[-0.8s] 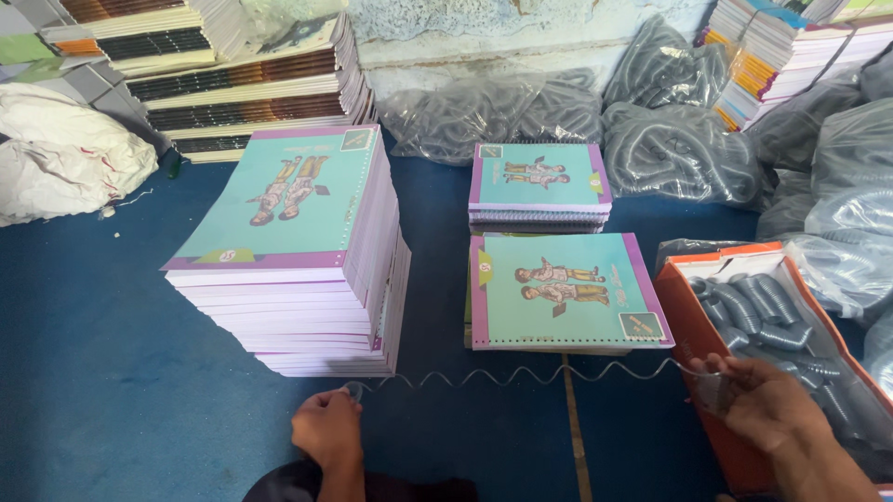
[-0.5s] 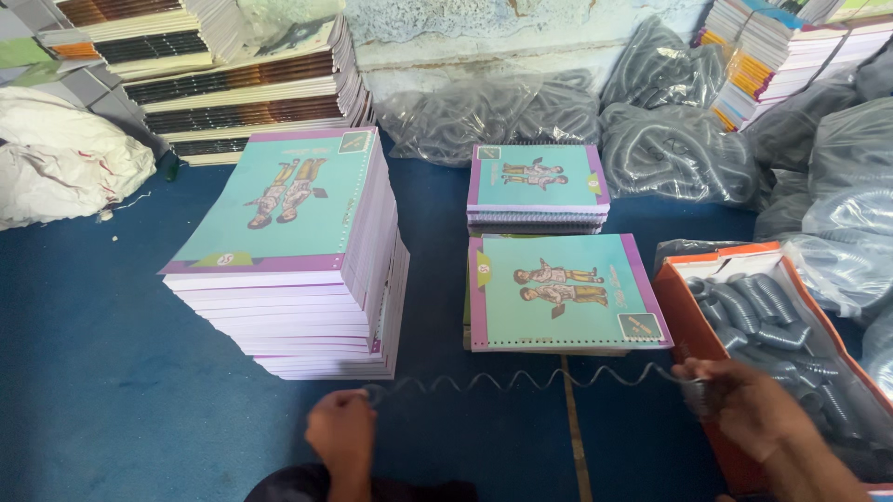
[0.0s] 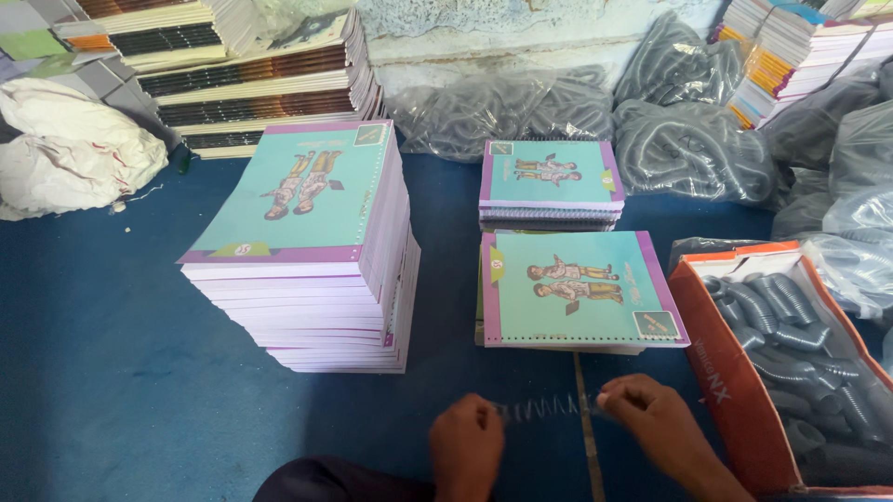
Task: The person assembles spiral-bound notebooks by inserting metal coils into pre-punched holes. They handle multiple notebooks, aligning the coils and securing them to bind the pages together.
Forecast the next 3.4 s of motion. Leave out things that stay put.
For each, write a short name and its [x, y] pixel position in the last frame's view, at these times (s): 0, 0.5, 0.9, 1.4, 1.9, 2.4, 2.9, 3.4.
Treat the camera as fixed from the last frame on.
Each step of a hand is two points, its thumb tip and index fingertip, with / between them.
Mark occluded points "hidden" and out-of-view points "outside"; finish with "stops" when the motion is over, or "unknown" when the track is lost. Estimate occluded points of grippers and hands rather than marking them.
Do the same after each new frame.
gray spiral binding coil: [548, 407] [553, 422] [549, 423] [531, 411] [547, 400] [554, 411] [571, 403] [559, 393]
left hand: [489, 407]/[489, 411] [523, 417]/[516, 420] [526, 422]/[510, 401] [542, 420]/[521, 391] [550, 429]/[546, 423] [548, 427]/[546, 414] [513, 408]/[520, 406] [454, 390]/[454, 383]
right hand: [604, 397]/[608, 405] [568, 431]/[582, 430] [565, 431]/[565, 413] [558, 421]/[551, 417] [562, 410]/[566, 412] [570, 416]/[573, 419] [603, 387]/[599, 409] [626, 380]/[613, 400]

